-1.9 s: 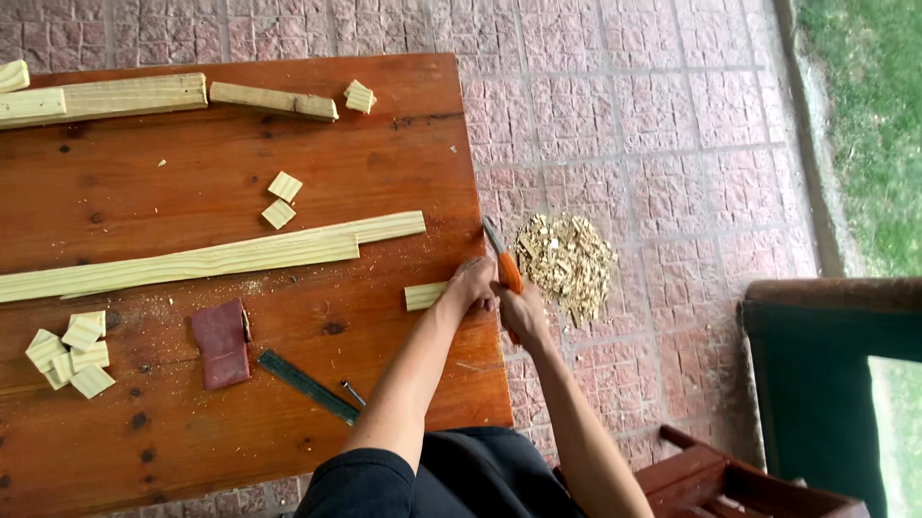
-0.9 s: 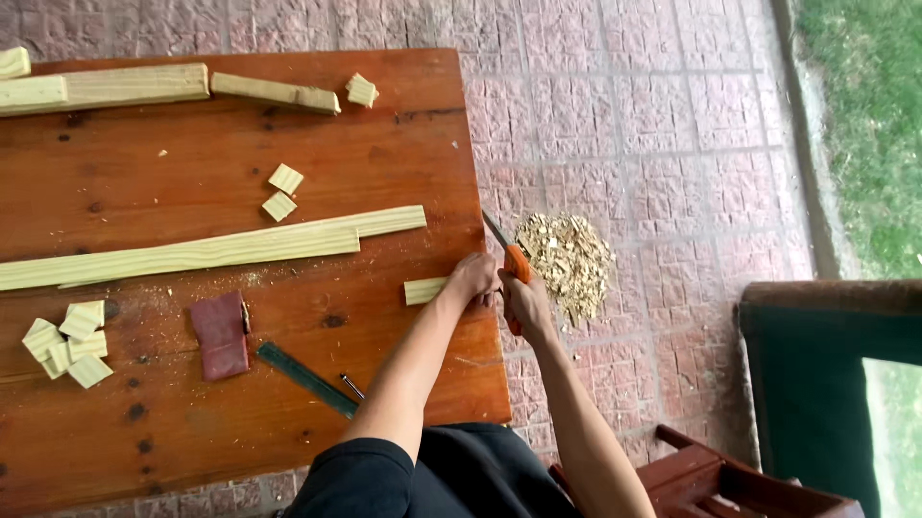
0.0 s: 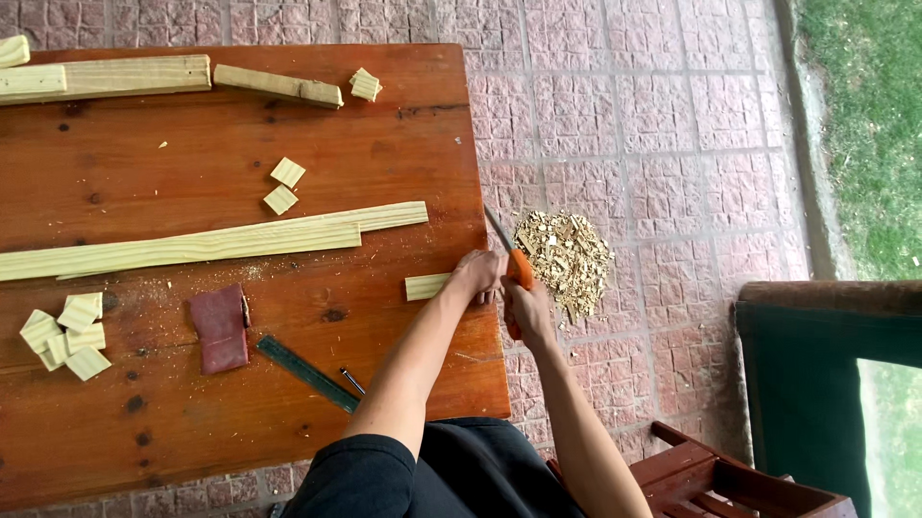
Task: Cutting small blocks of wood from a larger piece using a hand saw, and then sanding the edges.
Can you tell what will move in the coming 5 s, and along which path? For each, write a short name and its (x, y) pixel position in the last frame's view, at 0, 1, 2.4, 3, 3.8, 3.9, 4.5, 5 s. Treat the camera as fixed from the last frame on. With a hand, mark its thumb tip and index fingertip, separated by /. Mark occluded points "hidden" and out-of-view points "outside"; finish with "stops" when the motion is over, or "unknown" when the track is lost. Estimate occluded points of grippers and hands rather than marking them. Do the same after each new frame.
hacksaw with orange handle: (513, 253) (497, 243) (445, 201) stops
short pale wood strip: (445, 285) (446, 305) stops
small square wood block: hidden (452, 278) (361, 293) (356, 295) (306, 301) (304, 298) (277, 292) (275, 301)
metal ruler: (323, 384) (323, 384) (323, 384) (323, 384) (323, 384) (324, 382) (335, 386) (348, 373)
left hand: (500, 288)/(497, 280) (452, 282)/(450, 284) (358, 298)/(363, 292) (347, 300)/(351, 293) (305, 311)/(304, 291) (306, 311)/(304, 292) (277, 304)/(279, 310) (261, 302)/(267, 311)
right hand: (508, 280)/(511, 302) (513, 331)/(519, 323) (436, 303)/(443, 276) (377, 349)/(382, 338) (326, 345)/(344, 325) (310, 358)/(329, 339) (293, 373)/(310, 361) (306, 362)/(317, 351)

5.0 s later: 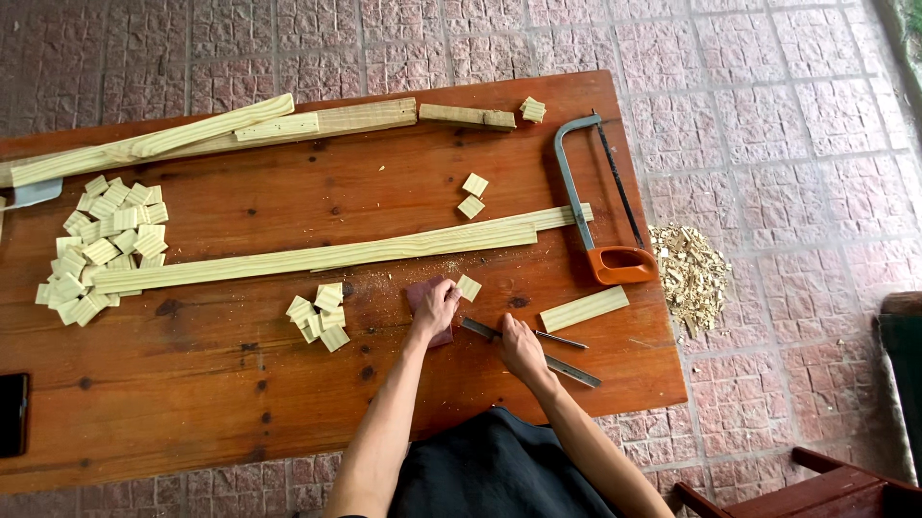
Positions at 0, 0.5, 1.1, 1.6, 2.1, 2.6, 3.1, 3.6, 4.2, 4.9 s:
small square wood block: (468, 288) (474, 300) (479, 344) (493, 339) (496, 322) (495, 322) (496, 321) (496, 323) (496, 324) (460, 323)
metal ruler: (530, 351) (549, 315) (568, 332) (569, 329) (561, 323) (564, 321) (560, 321) (564, 322) (563, 324) (552, 339)
dark red sandpaper: (426, 311) (426, 311) (426, 311) (434, 321) (452, 332) (452, 333) (452, 333) (452, 333) (452, 333) (457, 341)
left hand: (459, 287)/(459, 297) (462, 308)/(459, 307) (491, 370)/(470, 329) (482, 344)/(489, 325) (508, 318)/(505, 308) (508, 316)/(504, 307) (508, 315)/(504, 307) (508, 317)/(504, 308) (508, 317)/(505, 308) (464, 305)/(463, 305)
right hand: (494, 341)/(502, 331) (501, 323)/(501, 316) (523, 337)/(519, 334) (524, 340)/(521, 334) (518, 331)/(514, 326) (518, 328)/(514, 323) (518, 327)/(512, 323) (519, 331)/(514, 326) (519, 334)/(515, 327) (507, 338)/(504, 332)

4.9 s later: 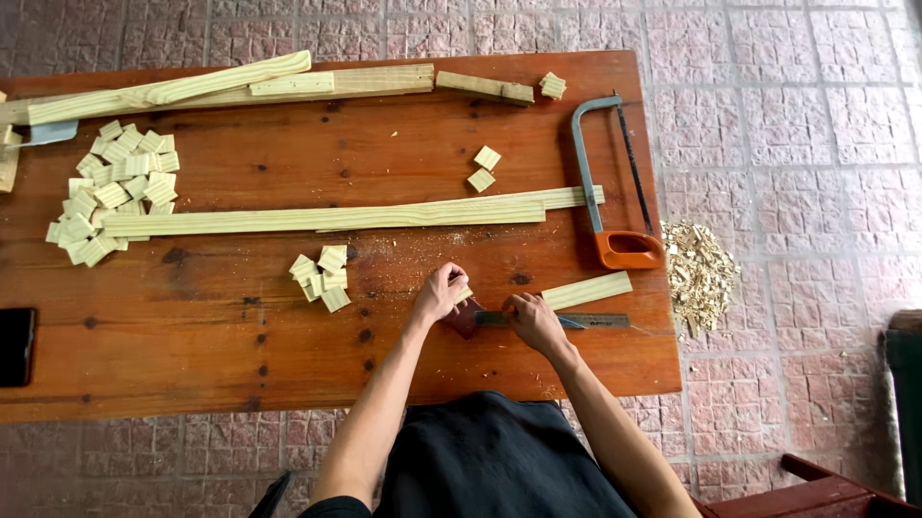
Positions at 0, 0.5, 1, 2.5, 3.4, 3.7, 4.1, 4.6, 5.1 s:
short pale wood strip: (586, 291) (586, 291) (586, 291) (600, 284) (611, 286) (604, 289) stops
small square wood block: (461, 295) (451, 269) (480, 215) (541, 114) stops
metal ruler: (552, 319) (541, 318) (538, 324) (564, 337) (611, 334) (657, 303) (654, 301) (667, 301) (669, 302)
left hand: (466, 278)/(466, 278) (465, 262)/(453, 268) (476, 202)/(481, 205) (547, 302)/(544, 283) (557, 301)/(550, 292) (606, 298)/(597, 286) (602, 311)/(596, 297) (600, 308)/(595, 287) (599, 305)/(591, 279)
right hand: (506, 314)/(504, 308) (505, 302)/(506, 291) (512, 316)/(514, 300) (590, 350)/(590, 345) (656, 337)/(637, 326) (686, 313)/(670, 299) (645, 311)/(639, 292) (654, 310)/(657, 289) (656, 308)/(651, 294)

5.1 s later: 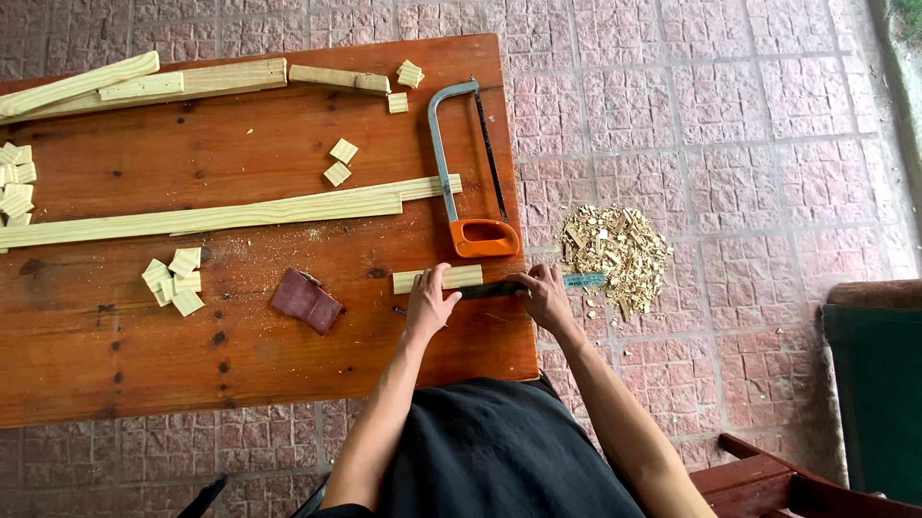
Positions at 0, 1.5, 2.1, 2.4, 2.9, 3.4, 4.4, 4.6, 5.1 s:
black and silver pen: (405, 309) (405, 309) (405, 309) (405, 309) (405, 309) (416, 322) (497, 298) (492, 278) (492, 275)
right hand: (516, 294)/(511, 280) (515, 292)/(524, 258) (530, 288)/(542, 272) (529, 288)/(541, 274) (503, 303)/(503, 296) (438, 341)/(438, 341) (483, 307)/(484, 301) (472, 280)/(478, 275) (474, 281)/(478, 275)

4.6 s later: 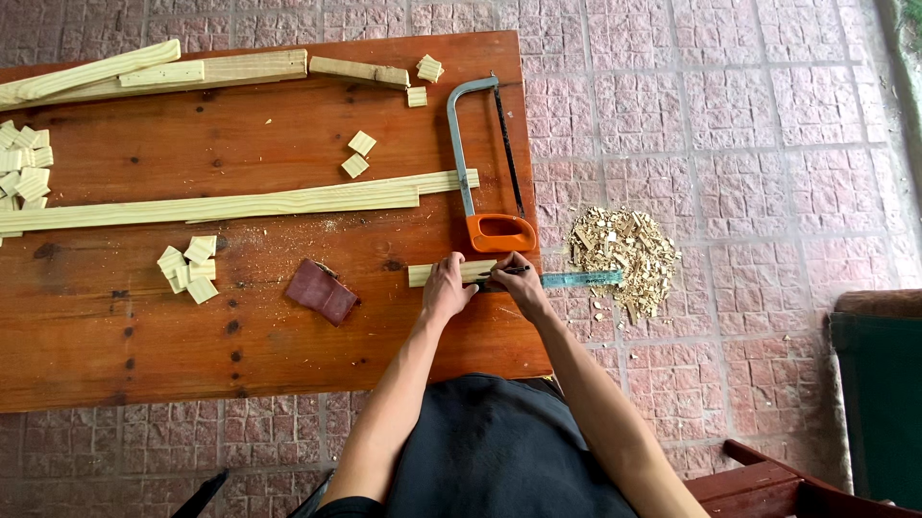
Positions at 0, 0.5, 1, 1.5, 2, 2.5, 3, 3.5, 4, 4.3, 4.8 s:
short pale wood strip: (452, 272) (453, 272) (453, 273) (453, 272) (454, 271) (454, 270) (452, 269) (452, 273) (418, 277) stops
metal ruler: (547, 281) (549, 280) (549, 279) (549, 278) (536, 298) (483, 320) (473, 325) (473, 325) (473, 325) (470, 336) (472, 326)
black and silver pen: (513, 270) (512, 269) (512, 268) (515, 267) (517, 292) (487, 307) (456, 322) (455, 323) (457, 310) (491, 302) (487, 320)
left hand: (475, 288)/(462, 263) (476, 288)/(462, 262) (475, 287)/(462, 261) (475, 288)/(462, 261) (470, 281)/(460, 261) (458, 271)/(458, 258) (457, 280)/(459, 260) (455, 283)/(460, 264) (414, 288)/(413, 278) (439, 341)/(432, 324) (431, 335)/(430, 327)
right hand: (490, 274)/(496, 269) (491, 275)/(495, 270) (492, 274)/(497, 270) (492, 272)/(501, 269) (515, 306)/(519, 293) (455, 329)/(447, 317) (497, 253)/(495, 231) (477, 334)/(478, 322) (482, 331)/(476, 324) (500, 329)/(500, 319) (495, 338)/(501, 324)

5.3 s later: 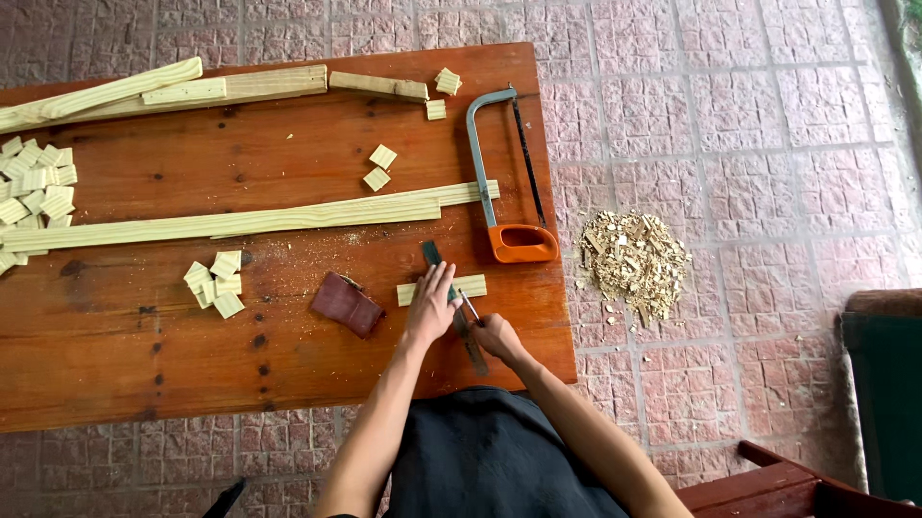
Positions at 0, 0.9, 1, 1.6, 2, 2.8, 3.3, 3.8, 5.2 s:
hacksaw with orange handle: (509, 178) (509, 178) (509, 178) (509, 178) (509, 178) (509, 178) (509, 178) (515, 185) (580, 211)
short pale wood strip: (442, 291) (441, 287) (441, 287) (440, 289) (439, 290) (441, 288) (438, 291) (468, 286) (536, 256)
metal ruler: (455, 307) (460, 310) (459, 309) (460, 311) (459, 311) (458, 311) (439, 338) stops
black and silver pen: (471, 309) (494, 266) (496, 258) (487, 279) (483, 279) (498, 300) (468, 327) (471, 338) (471, 338)
left hand: (460, 302)/(453, 267) (471, 306)/(458, 266) (471, 304)/(459, 265) (470, 304)/(460, 269) (470, 306)/(461, 269) (469, 304)/(460, 269) (443, 331)/(415, 304) (475, 299)/(477, 286) (553, 264)/(555, 248)
right hand: (469, 323)/(479, 338) (489, 274)/(492, 281) (491, 266)/(483, 279) (474, 273)/(475, 268) (471, 277)/(474, 274) (481, 304)/(486, 303) (456, 331)/(474, 326) (527, 271)/(525, 250) (584, 258)/(583, 263)

